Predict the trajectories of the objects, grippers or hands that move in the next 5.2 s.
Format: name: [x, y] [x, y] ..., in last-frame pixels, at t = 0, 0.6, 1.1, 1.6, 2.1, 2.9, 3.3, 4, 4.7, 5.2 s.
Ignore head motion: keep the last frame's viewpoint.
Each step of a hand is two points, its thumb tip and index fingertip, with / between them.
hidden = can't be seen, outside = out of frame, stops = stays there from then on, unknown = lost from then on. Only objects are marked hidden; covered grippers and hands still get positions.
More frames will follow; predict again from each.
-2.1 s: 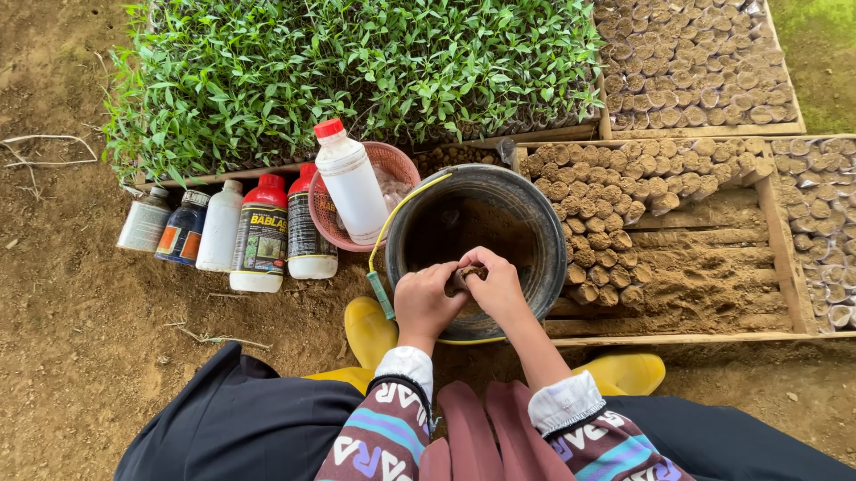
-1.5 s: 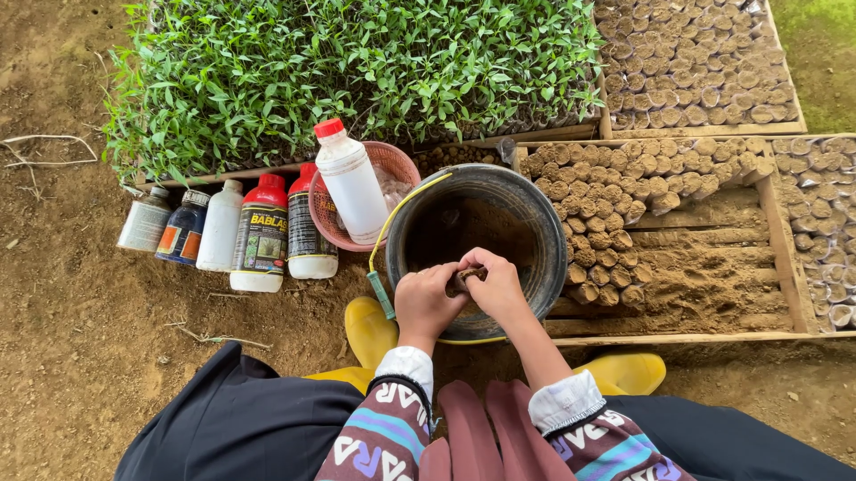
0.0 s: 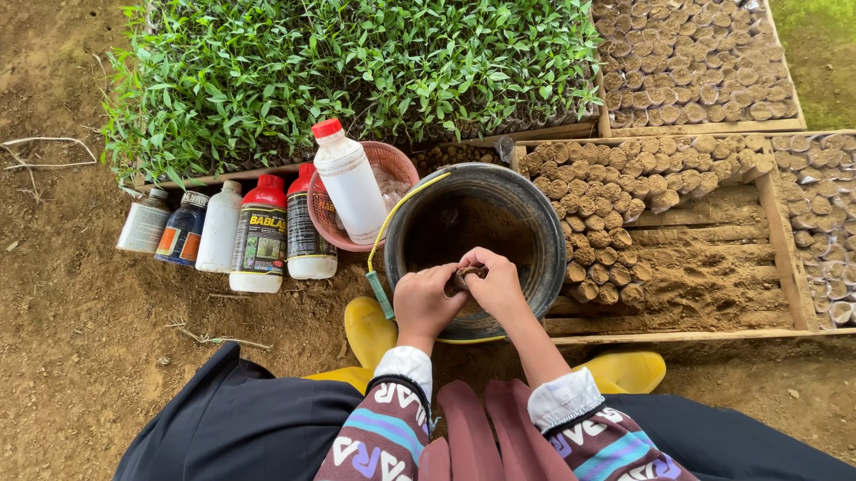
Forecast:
right hand: [469, 277]/[458, 269] [466, 276]/[461, 259] [465, 277]/[458, 258] [464, 275]/[460, 252] [481, 253]/[484, 238] [460, 309]/[459, 296] [473, 286]/[471, 277] [471, 270]/[454, 262] [465, 288]/[460, 278] [461, 315]/[463, 306]

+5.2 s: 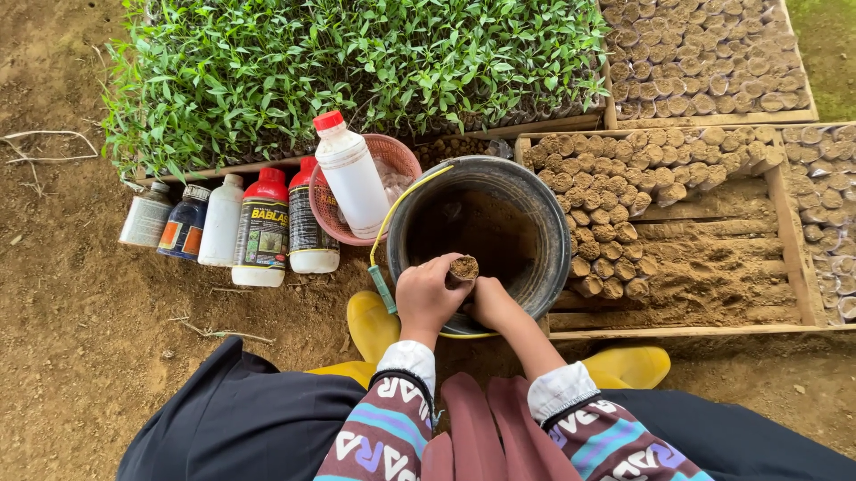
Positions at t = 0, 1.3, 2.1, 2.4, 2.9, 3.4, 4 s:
right hand: [463, 310]/[466, 301] [479, 260]/[466, 259] [496, 250]/[487, 236] [469, 299]/[467, 291] [466, 307]/[464, 302] [480, 294]/[474, 289] [493, 257]/[485, 245]

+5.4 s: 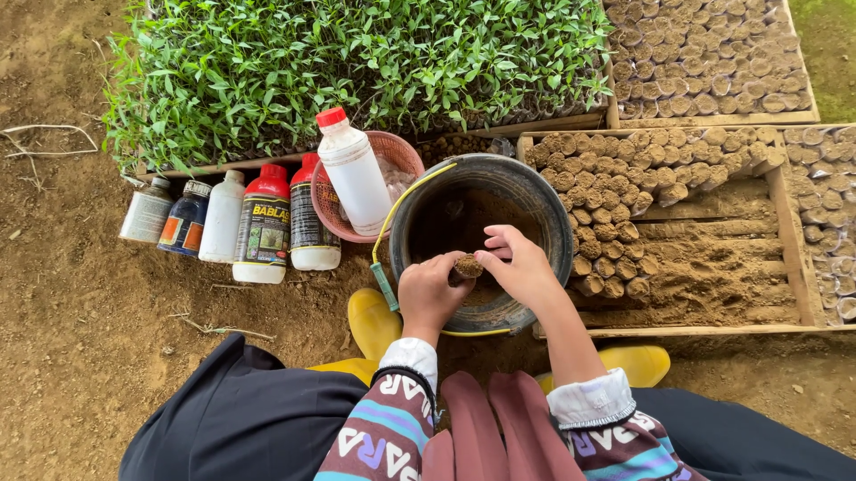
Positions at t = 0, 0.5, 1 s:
right hand: [483, 257]/[487, 233] [477, 246]/[489, 231] [470, 254]/[470, 247]

